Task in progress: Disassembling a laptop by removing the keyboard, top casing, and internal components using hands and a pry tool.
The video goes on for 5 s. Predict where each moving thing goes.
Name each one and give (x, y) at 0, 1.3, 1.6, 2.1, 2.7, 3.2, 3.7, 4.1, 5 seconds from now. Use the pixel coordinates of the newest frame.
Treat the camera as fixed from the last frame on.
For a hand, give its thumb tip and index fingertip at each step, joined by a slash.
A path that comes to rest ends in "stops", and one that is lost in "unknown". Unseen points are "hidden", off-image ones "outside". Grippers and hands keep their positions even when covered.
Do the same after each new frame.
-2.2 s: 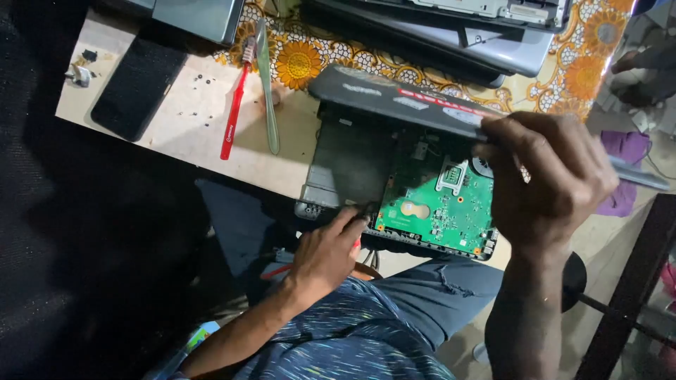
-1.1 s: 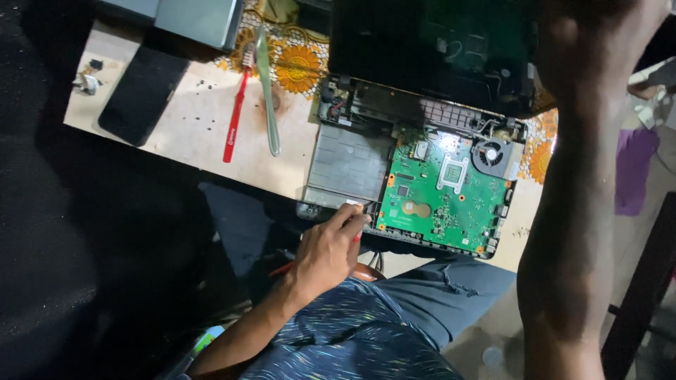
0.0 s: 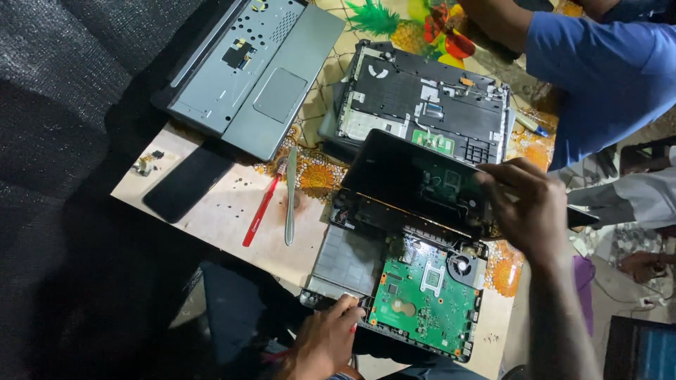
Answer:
black laptop's hinged screen lid: (433, 185) (447, 193) stops
black laptop top casing: (425, 103) (431, 108) (440, 107) (459, 81) (427, 77) (234, 235) (250, 254) (196, 197) (182, 181)
red-handled screwdriver: (352, 329) (334, 332) (325, 326) (319, 317) (306, 300) (278, 374) outside (248, 335) (260, 279)
left hand: (351, 331)/(362, 314) (344, 329)/(353, 314) (343, 325)/(348, 310) (338, 316)/(340, 304) (332, 300)/(336, 284) (252, 349)/(262, 330) (266, 340)/(269, 330) (232, 275)/(221, 285) (242, 222)/(248, 229)
right hand: (477, 177)/(476, 170) (500, 139)/(511, 146) (521, 139)/(518, 135) (537, 109)/(543, 109) (557, 95)/(559, 84) (372, 267)/(370, 244) (355, 291)/(353, 269) (418, 310)/(418, 294) (505, 347)/(506, 341)

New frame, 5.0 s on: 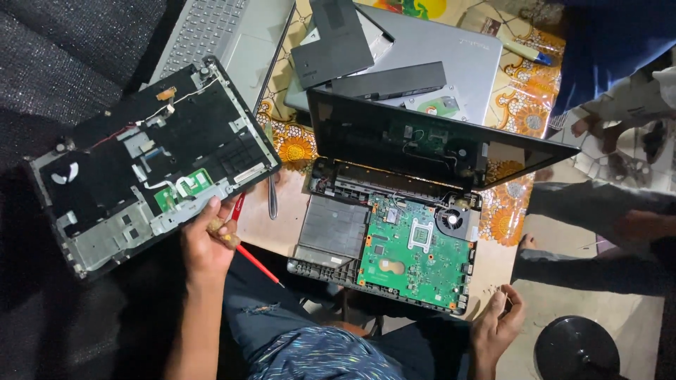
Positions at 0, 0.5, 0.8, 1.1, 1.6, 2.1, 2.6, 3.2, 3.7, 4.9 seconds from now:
black laptop top casing: (153, 169) (163, 144) (174, 115) (182, 107) (183, 110) (180, 111) stops
red-handled screwdriver: (241, 250) (240, 214) (244, 174) (253, 168) (254, 176) (250, 169) (251, 177) (294, 248) (297, 260) (307, 267)
left hand: (215, 200)/(223, 206) (219, 166)/(215, 173) (221, 128)/(223, 127) (228, 123)/(231, 121) (232, 123)/(235, 127) (232, 127)/(232, 129) (232, 129)/(235, 137) (318, 246)/(312, 243) (319, 258)/(314, 247) (319, 266)/(319, 258)
right hand: (502, 294)/(505, 288) (503, 292)/(508, 288) (501, 293)/(505, 287) (501, 291)/(507, 286) (499, 291)/(505, 287) (499, 291)/(506, 287) (500, 289)/(507, 287) (505, 278)/(507, 279) (553, 158)/(570, 141) (465, 129)/(450, 76)

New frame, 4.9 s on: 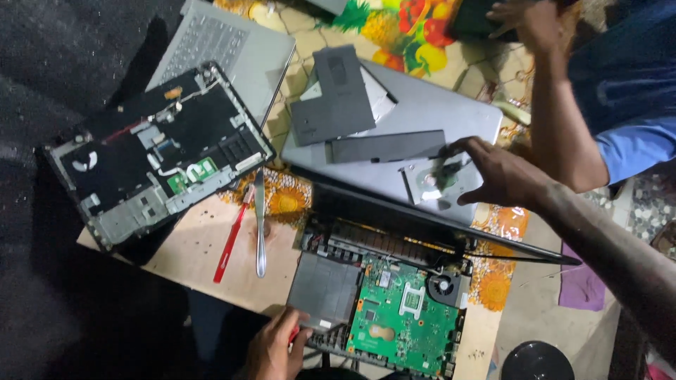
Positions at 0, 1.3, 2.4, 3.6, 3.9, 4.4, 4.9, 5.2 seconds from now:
red-handled screwdriver: (294, 335) (293, 338) (380, 339) (435, 341) (434, 339) (432, 343) stops
black L-shaped access cover: (335, 100) (335, 100) (335, 100) (320, 93) (186, 93) (180, 119) stops
silver optical drive: (377, 97) (377, 97) (377, 97) (377, 97) (377, 97) (377, 97) (358, 107) (363, 105)
left hand: (307, 333)/(306, 324) (307, 331)/(305, 321) (365, 351)/(358, 295) (284, 110)/(284, 107) (171, 121)/(161, 120) (171, 146)/(166, 151) (346, 112)/(328, 65) (361, 127)/(341, 65)
right hand: (462, 203)/(450, 149) (543, 175)/(528, 161) (381, 371)/(389, 339) (423, 354)/(429, 354) (423, 352)/(427, 351) (421, 353)/(426, 358) stops

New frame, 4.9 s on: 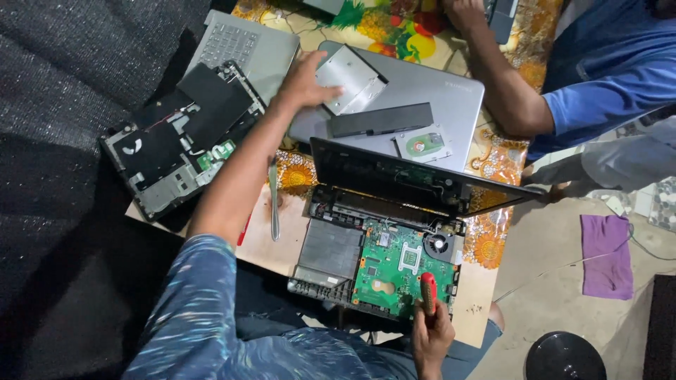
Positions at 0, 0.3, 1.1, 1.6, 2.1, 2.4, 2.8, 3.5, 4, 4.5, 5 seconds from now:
silver optical drive: (349, 80) (358, 79) (293, 89) (264, 203) (306, 236) (310, 239) (305, 245) stops
left hand: (342, 90)/(326, 52) (357, 105)/(338, 52) (276, 81)/(257, 61) (239, 216)/(214, 202) (295, 252)/(267, 244) (304, 256)/(273, 248) (292, 262)/(274, 253) (290, 264)/(278, 248) (283, 263)/(276, 242) (285, 272)/(286, 249) (282, 268)/(281, 251)

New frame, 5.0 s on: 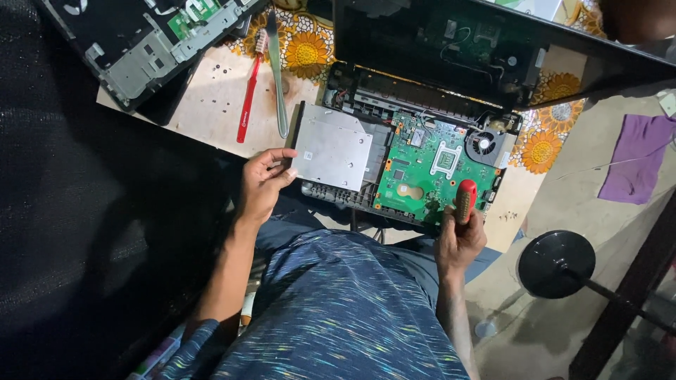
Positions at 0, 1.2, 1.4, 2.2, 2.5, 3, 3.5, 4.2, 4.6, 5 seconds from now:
silver optical drive: (331, 147) (281, 120) (297, 138) (341, 149) (349, 151) stops
left hand: (297, 171)/(295, 152) (243, 133)/(249, 141) (262, 114)/(264, 128) (320, 119)/(310, 144) (330, 134)/(321, 136) (332, 138)/(321, 130) (329, 135)/(319, 125) (313, 146)/(310, 133) (187, 60)/(186, 44) outside

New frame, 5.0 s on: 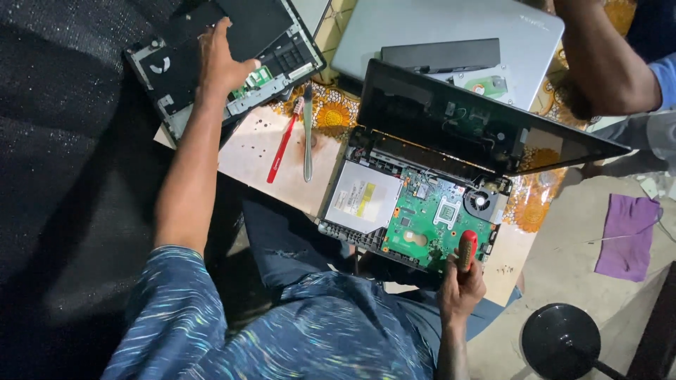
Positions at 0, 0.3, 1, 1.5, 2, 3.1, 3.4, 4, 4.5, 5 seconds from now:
black laptop top casing: (224, 61) (224, 61) (224, 61) (224, 61) (224, 61) (218, 48) (204, 51) (306, 176) (416, 229) (447, 269)
red-handled screwdriver: (467, 253) (466, 252) (464, 253) (463, 254) (453, 257) (471, 265) (476, 267) (536, 305) (564, 358) outside
black L-shaped access cover: (248, 26) (254, 18) (376, 18) (381, 22) stops
left hand: (256, 61)/(227, 19) (264, 53)/(236, 5) (356, 49)/(358, 4) (347, 47)/outside (175, 113)/(162, 96) (147, 104)/(148, 107) (128, 108)/(130, 110) (172, 184)/(181, 193) (260, 198)/(270, 196) (311, 222)/(315, 183)
right hand: (453, 259)/(458, 255) (452, 258)/(457, 255) (452, 259)/(455, 255) (451, 260)/(455, 255) (444, 261)/(450, 267) (457, 270)/(464, 276) (459, 268)/(467, 280) (484, 240)/(533, 240) (548, 303)/(558, 278) (569, 357)/(563, 315)

